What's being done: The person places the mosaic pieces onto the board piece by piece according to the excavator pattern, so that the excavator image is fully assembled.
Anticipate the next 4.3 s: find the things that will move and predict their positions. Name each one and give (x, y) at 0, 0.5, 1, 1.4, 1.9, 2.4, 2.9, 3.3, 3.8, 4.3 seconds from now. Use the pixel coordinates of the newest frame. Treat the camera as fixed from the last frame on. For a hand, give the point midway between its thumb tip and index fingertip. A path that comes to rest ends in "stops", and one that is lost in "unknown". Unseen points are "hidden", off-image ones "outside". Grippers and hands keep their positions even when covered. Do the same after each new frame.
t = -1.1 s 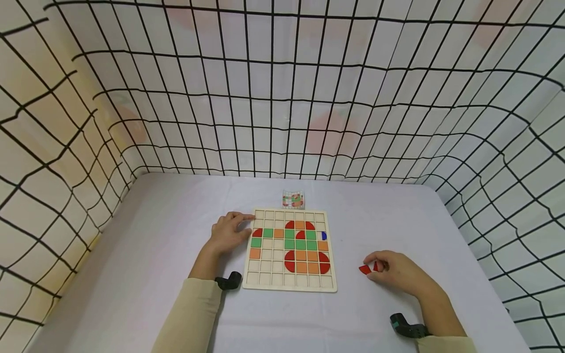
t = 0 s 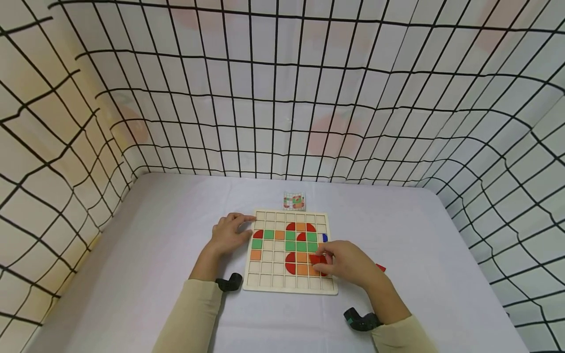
red quarter-circle mosaic piece: (315, 259) (285, 266) (260, 269) (255, 265) stops
red quarter-circle mosaic piece: (380, 268) (380, 268) (380, 268) (380, 268) (380, 268) (380, 268) (380, 268) (380, 268) (379, 268) (369, 263)
right hand: (319, 265) (289, 271) (265, 272) (260, 268) (260, 267) (267, 264) (321, 255) (366, 262) (380, 272) (371, 268)

